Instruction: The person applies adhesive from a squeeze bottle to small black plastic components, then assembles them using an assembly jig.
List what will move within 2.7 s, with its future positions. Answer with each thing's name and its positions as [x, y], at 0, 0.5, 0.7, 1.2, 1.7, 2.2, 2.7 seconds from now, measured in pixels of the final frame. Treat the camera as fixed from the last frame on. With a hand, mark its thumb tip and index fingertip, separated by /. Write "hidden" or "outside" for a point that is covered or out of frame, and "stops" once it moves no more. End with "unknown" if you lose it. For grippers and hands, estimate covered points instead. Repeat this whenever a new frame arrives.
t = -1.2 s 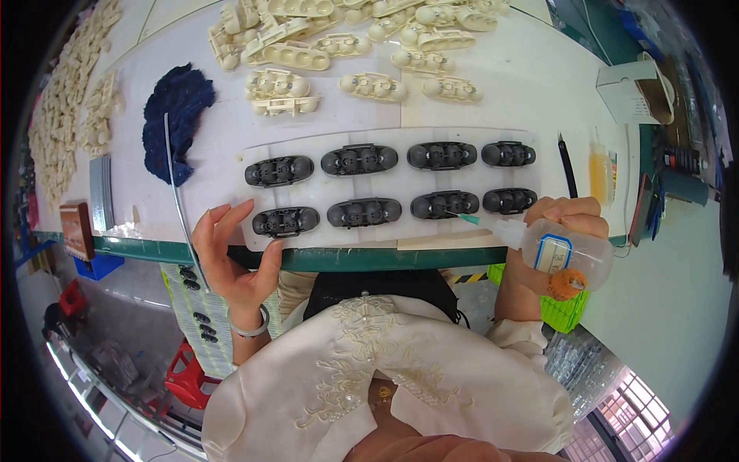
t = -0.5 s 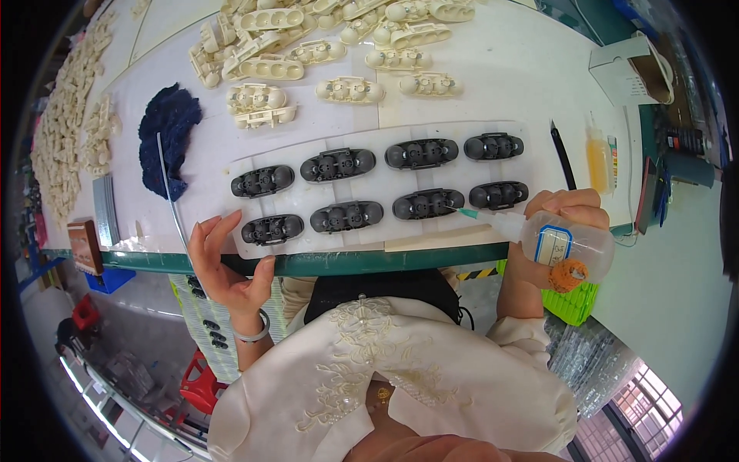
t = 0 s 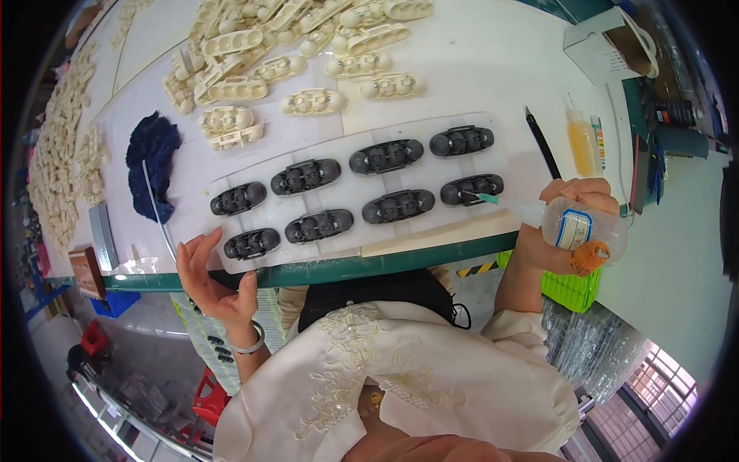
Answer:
clear squeeze bottle with needle tip: [581, 229] [570, 229] [579, 233] [578, 231] [632, 187] [560, 26] [553, 34]
left hand: [255, 267]/[179, 240] [251, 265]/[175, 234] [267, 281]/[175, 245] [437, 229]/[461, 159] [457, 209]/[487, 147] [453, 213]/[479, 150] [178, 221]/[164, 223]
right hand: [577, 256]/[578, 187] [563, 234]/[570, 186] [582, 239]/[579, 196] [581, 238]/[579, 194] [640, 219]/[638, 153] [548, 28]/outside [576, 65]/[599, 42]

